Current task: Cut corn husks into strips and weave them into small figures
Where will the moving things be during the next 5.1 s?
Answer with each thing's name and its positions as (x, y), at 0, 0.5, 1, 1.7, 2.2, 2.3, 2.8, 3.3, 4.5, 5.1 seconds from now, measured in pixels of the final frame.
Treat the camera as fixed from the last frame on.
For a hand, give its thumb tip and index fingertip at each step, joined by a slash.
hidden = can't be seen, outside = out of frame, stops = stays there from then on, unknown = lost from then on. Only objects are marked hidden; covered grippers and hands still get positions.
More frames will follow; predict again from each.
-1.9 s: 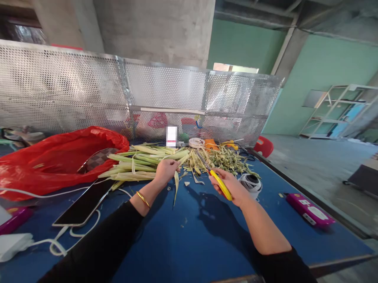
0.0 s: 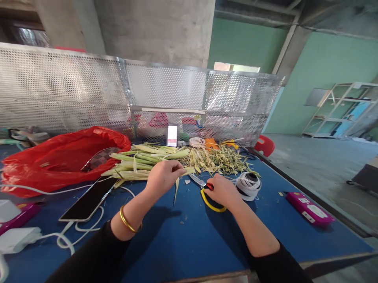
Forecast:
scissors with red and yellow handles: (209, 191) (206, 198) stops
pale green corn husk: (185, 171) (181, 164) (177, 168) (186, 166) stops
left hand: (184, 170)/(181, 174) (180, 170)/(179, 172) (187, 176)/(184, 185) (191, 179)/(186, 183) (190, 180)/(188, 184) (191, 180)/(188, 184) (194, 182)/(191, 186) (195, 182)/(194, 187) (194, 178)/(195, 187) (189, 178)/(190, 188)
right hand: (208, 186)/(210, 187) (187, 175)/(193, 183) (188, 178)/(190, 188) (186, 181)/(191, 186) (188, 180)/(190, 182) (188, 180)/(191, 183) (187, 181)/(191, 185) (189, 181)/(192, 185) (189, 181)/(193, 189) (192, 179)/(199, 187)

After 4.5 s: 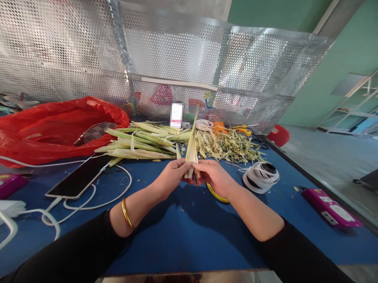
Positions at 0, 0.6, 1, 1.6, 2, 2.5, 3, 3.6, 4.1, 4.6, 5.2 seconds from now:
pale green corn husk: (192, 149) (193, 149) (195, 158) (192, 158) (193, 157) (190, 165) (188, 175) (188, 174) (181, 173) (181, 177) (170, 177)
narrow corn husk strip: hidden hidden hidden (198, 181) (203, 181) (193, 182) (196, 189) (202, 183) (214, 176) (206, 179) (211, 180)
left hand: (199, 163)/(199, 173) (193, 163)/(192, 174) (197, 167)/(195, 175) (193, 164)/(187, 170) (194, 162)/(193, 167) (196, 168)/(195, 171) (193, 164)/(189, 169) (194, 160)/(189, 167) (185, 160)/(181, 165) (187, 153)/(185, 160) (175, 151)/(176, 156)
right hand: (192, 166)/(196, 176) (196, 163)/(203, 174) (196, 161)/(200, 169) (192, 165)/(198, 173) (194, 169)/(200, 176) (193, 165)/(200, 173) (191, 171)/(197, 178) (193, 168)/(197, 174) (201, 162)/(207, 170) (195, 169)/(200, 176) (198, 168)/(204, 175)

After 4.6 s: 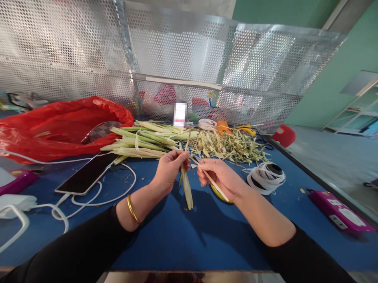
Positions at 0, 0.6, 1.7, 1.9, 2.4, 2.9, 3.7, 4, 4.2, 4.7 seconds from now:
pale green corn husk: (185, 176) (173, 176) (172, 177) (174, 181) (182, 176) (194, 160) (201, 159) (199, 151) (203, 149) (201, 147)
narrow corn husk strip: (210, 178) (215, 179) (213, 178) (208, 191) (205, 197) stops
left hand: (191, 152)/(188, 159) (179, 150)/(180, 155) (174, 152)/(176, 155) (179, 153)/(181, 157) (179, 145)/(183, 150) (202, 165)/(199, 167) (194, 171)/(202, 173) (196, 174)/(198, 165) (192, 174)/(198, 162) (205, 169)/(198, 171)
right hand: (199, 168)/(204, 175) (202, 167)/(208, 174) (209, 164)/(213, 170) (201, 174)/(207, 182) (184, 187)/(187, 191) (198, 167)/(200, 173) (204, 164)/(206, 169) stops

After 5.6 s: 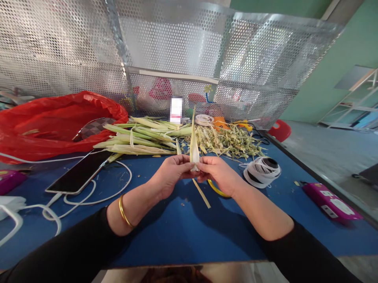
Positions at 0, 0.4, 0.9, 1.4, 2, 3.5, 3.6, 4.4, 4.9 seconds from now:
pale green corn husk: (194, 145) (196, 143) (201, 149) (189, 156) (191, 158) (196, 166) (195, 167) (196, 173) (194, 178)
left hand: (199, 164)/(197, 164) (195, 165)/(195, 163) (201, 163)/(197, 167) (201, 160)/(195, 168) (202, 160)/(201, 175) (203, 159)/(201, 171) (202, 158)/(201, 171) (204, 161)/(200, 172) (202, 161)/(200, 175)
right hand: (192, 164)/(195, 169) (200, 162)/(201, 167) (197, 160)/(204, 169) (194, 166)/(198, 173) (195, 167)/(199, 175) (194, 166)/(196, 172) (198, 165)/(197, 171) (195, 161)/(202, 170) (199, 157)/(203, 167)

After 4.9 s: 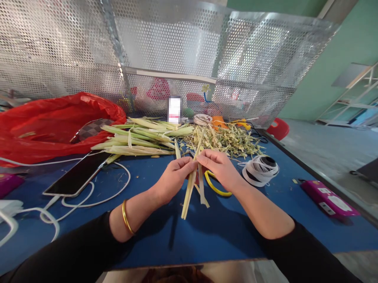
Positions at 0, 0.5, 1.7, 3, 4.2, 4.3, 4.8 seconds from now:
pale green corn husk: (192, 178) (190, 188) (187, 187) (174, 192) (171, 190) (172, 189) (174, 177)
long pale corn husk strip: (201, 183) (204, 196) (208, 207) (211, 207) (203, 195) (203, 201) (203, 201)
left hand: (200, 161)/(198, 175) (201, 161)/(198, 174) (202, 162)/(197, 173) (193, 153)/(190, 160) (179, 148)/(176, 153) (178, 147)/(176, 152) (172, 137)/(171, 148)
right hand: (197, 157)/(201, 167) (195, 161)/(201, 171) (194, 162)/(202, 171) (194, 167)/(204, 176) (196, 157)/(199, 161) (198, 155)/(200, 152) (177, 190)/(180, 194)

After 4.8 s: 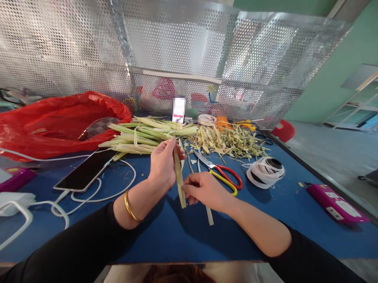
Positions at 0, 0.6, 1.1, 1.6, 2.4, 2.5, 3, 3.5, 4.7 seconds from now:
pale green corn husk: (179, 176) (199, 156) (203, 146) (202, 148) (204, 152) (203, 150) (200, 151) stops
left hand: (179, 136)/(177, 147) (200, 160)/(193, 156) (200, 170)/(201, 172) (195, 167)/(195, 163) (201, 165)/(200, 168) (202, 167)/(199, 169) (203, 165)/(199, 168) (203, 163)/(198, 168) (195, 155)/(194, 161)
right hand: (182, 189)/(185, 193) (201, 163)/(204, 168) (203, 162)/(206, 166) (204, 163)/(206, 169) (202, 165)/(205, 168) (201, 166)/(204, 169) (199, 163)/(203, 167) (199, 162)/(204, 169) (206, 156)/(207, 159)

